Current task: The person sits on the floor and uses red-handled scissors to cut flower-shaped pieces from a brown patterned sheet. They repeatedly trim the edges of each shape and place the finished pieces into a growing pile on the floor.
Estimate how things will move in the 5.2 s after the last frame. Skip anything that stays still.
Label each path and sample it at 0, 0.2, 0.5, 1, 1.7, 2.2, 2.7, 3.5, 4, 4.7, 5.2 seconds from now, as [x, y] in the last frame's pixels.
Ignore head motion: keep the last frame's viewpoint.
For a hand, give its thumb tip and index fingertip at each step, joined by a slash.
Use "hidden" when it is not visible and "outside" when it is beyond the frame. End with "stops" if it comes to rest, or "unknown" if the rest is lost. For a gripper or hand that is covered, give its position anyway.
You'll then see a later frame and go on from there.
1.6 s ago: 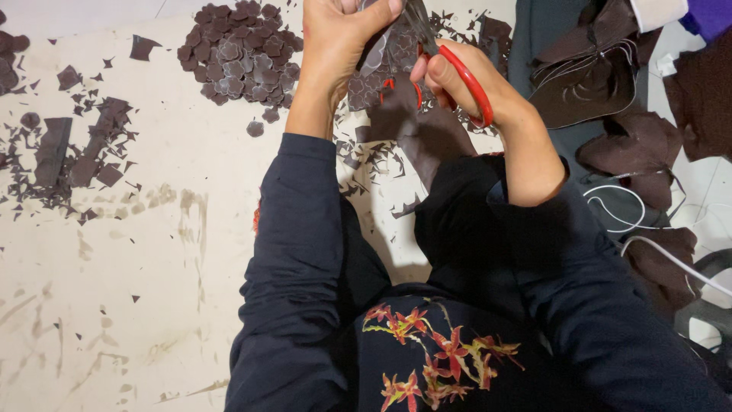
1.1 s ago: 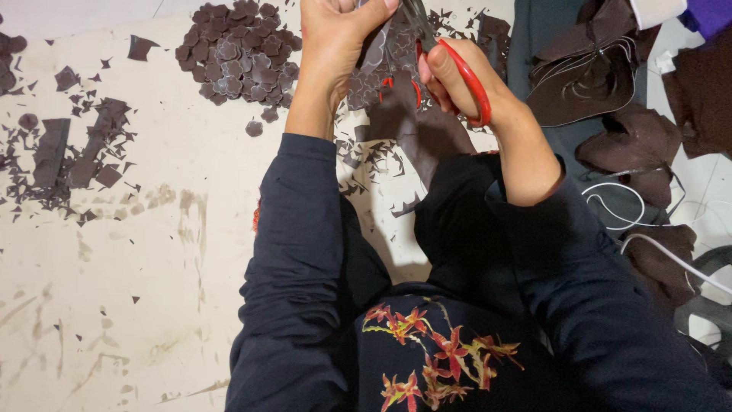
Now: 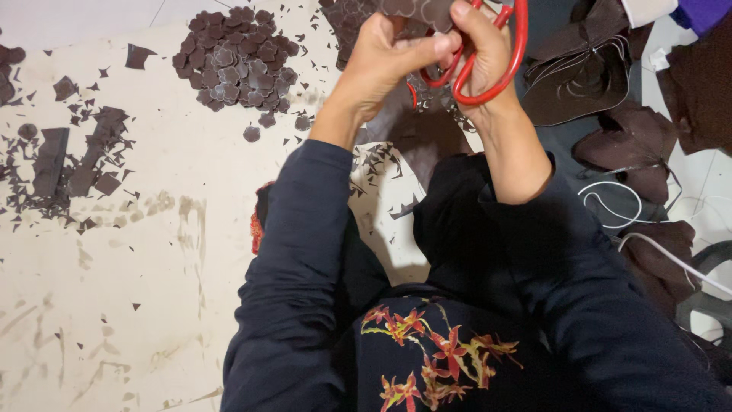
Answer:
red-handled scissors: [492, 29] [475, 27] [446, 43] [424, 52] [425, 50] [429, 51] [427, 52] [419, 52] [436, 49] [454, 40] [456, 40]
brown flower-patterned strip: [419, 11] [403, 10] [342, 7] [340, 7] [341, 7] [351, 8] [349, 10] [336, 11] [366, 17] [401, 28] [379, 20]
left hand: [437, 42]/[436, 23] [423, 14]/[428, 21] outside/[388, 4] outside/[389, 3] outside/[388, 3] outside/[380, 3] outside/[382, 3] outside/[382, 2] outside/[368, 7] [394, 31]/[389, 39] [379, 4]/outside
right hand: [460, 7]/[458, 25] [451, 10]/[443, 30] [440, 31]/[412, 51] [421, 55]/[401, 69] [433, 53]/[406, 75] [442, 50]/[416, 82] [442, 52]/[420, 88] [429, 46]/[412, 87] [441, 42]/[408, 68] [423, 51]/[422, 54] [437, 42]/[425, 59]

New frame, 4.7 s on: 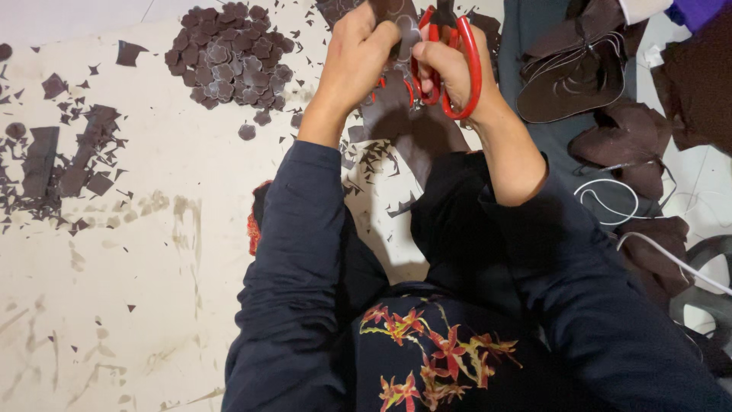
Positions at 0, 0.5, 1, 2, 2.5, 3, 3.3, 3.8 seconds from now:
red-handled scissors: [451, 34] [453, 34] [440, 65] [431, 70] stops
brown flower-patterned strip: [397, 23] [375, 15] [339, 14] [350, 19] stops
left hand: [390, 26]/[385, 33] outside [352, 6]/outside [367, 29]/[361, 10] [367, 28]/[361, 2] [366, 26]/[357, 11] stops
right hand: [420, 46]/[419, 49] [434, 37]/[422, 54] [425, 87]/[440, 85] [430, 80]/[425, 105] [430, 77]/[429, 106] [431, 79]/[436, 104] [430, 78]/[441, 105] [430, 80]/[447, 109]

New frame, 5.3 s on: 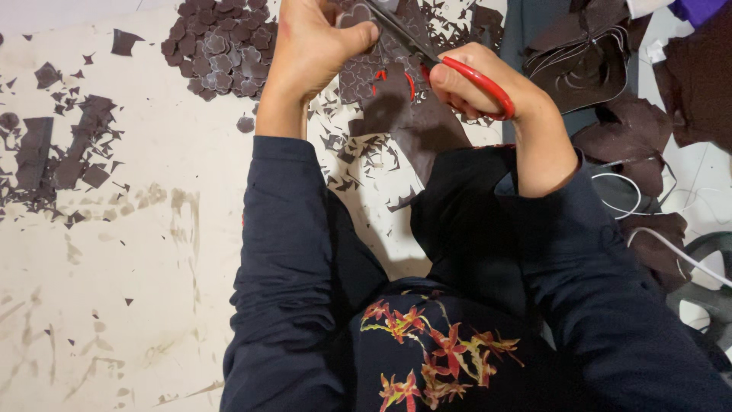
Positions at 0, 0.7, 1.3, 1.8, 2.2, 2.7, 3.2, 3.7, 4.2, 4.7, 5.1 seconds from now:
red-handled scissors: [438, 62] [486, 15] [474, 26] [451, 38] [439, 52] [437, 54] [434, 49] [443, 50] [450, 49] [449, 52] [440, 51]
brown flower-patterned strip: [356, 16] [431, 9] [423, 33] [382, 8] [381, 8] [377, 8] [376, 6] [376, 5] [374, 5] stops
left hand: [373, 29]/[363, 12] [427, 44]/outside [420, 35]/[422, 30] [385, 2]/[379, 8] outside/[377, 6] outside/[376, 2] outside outside outside outside outside
right hand: [431, 72]/[452, 102] [454, 15]/[452, 18] [443, 42]/[447, 33] [453, 47]/[419, 52] [443, 63]/[408, 68] [441, 79]/[406, 71] [449, 68]/[414, 79] [462, 63]/[439, 88] [472, 67]/[454, 91] [475, 74]/[445, 94] [458, 64]/[436, 94]

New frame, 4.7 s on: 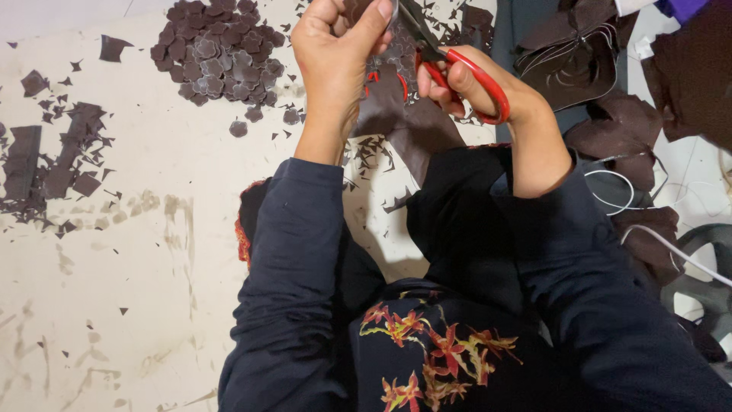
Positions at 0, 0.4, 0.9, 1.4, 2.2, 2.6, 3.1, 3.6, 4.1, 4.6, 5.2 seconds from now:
red-handled scissors: [439, 55] [430, 54] [430, 53] [440, 47] [438, 58] [442, 58] [439, 47] [460, 32] [437, 47] [429, 54] [427, 53]
brown flower-patterned strip: [364, 10] [359, 9] [357, 10] [372, 12] [375, 15] [375, 15] [370, 14] [406, 27] [370, 11] stops
left hand: [382, 2]/[375, 4] outside outside [386, 14]/[384, 7] [390, 10]/[387, 25] [391, 13]/[388, 23] [384, 1]/[379, 4] [411, 39]/[410, 35] [379, 14]/[376, 16] [388, 12]/[386, 15] [385, 9]/[386, 9]
right hand: [466, 76]/[436, 96] [448, 66]/[427, 96] [451, 62]/[434, 97] [448, 62]/[417, 70] [456, 82]/[419, 90] [465, 78]/[436, 98] [455, 58]/[431, 86] [425, 47]/[428, 46] [435, 64]/[405, 62] [434, 68]/[403, 74] [445, 61]/[427, 97]

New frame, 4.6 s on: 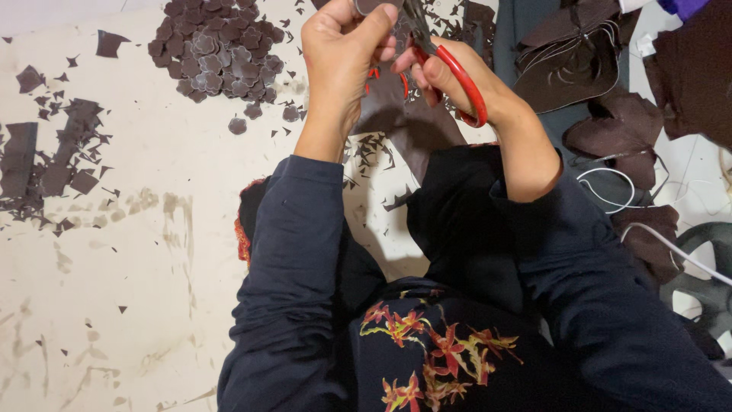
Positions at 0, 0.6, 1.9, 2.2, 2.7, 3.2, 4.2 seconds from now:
red-handled scissors: [430, 50] [428, 50] [454, 27] [439, 38] [425, 52] stops
brown flower-patterned strip: [375, 8] [373, 6] [402, 23] [363, 12] stops
left hand: [389, 8]/[387, 11] [386, 5]/[386, 5] [405, 15]/[403, 14] outside outside/[379, 1] stops
right hand: [434, 65]/[403, 71] [446, 58]/[427, 94] [418, 41]/[419, 51] [431, 52]/[407, 53] [427, 65]/[401, 77] [439, 59]/[430, 95] [440, 62]/[421, 100]

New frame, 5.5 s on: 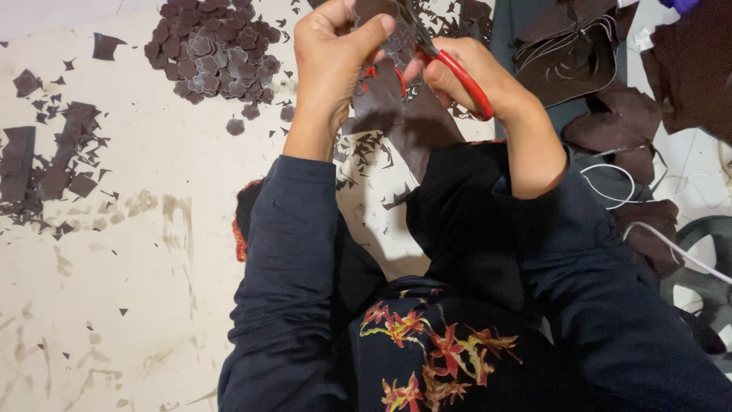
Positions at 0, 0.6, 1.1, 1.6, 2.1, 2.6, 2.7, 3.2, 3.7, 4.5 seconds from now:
red-handled scissors: [432, 54] [439, 40] [431, 32] [414, 55] [486, 31] [474, 90] [456, 110] [447, 133] [449, 139] [450, 146]
brown flower-patterned strip: [375, 11] [342, 60] [362, 53] [389, 43] [427, 51] [408, 110] [399, 110] [405, 110] [408, 116] [409, 123]
left hand: [387, 17]/[382, 14] [339, 57]/[327, 60] outside [362, 5]/outside [410, 60]/[408, 48] [405, 93]/[399, 83] [397, 93]/[393, 80] [416, 104]/[410, 82] [419, 113]/[407, 90] [420, 118]/[413, 101]
right hand: [426, 74]/[414, 78] [422, 44]/[421, 73] [414, 42]/[411, 67] [386, 74]/[396, 61] [441, 57]/[440, 39] [440, 113]/[433, 116] [435, 127]/[426, 120] [446, 163]/[416, 144] [452, 177]/[423, 154] [479, 184]/[425, 171]

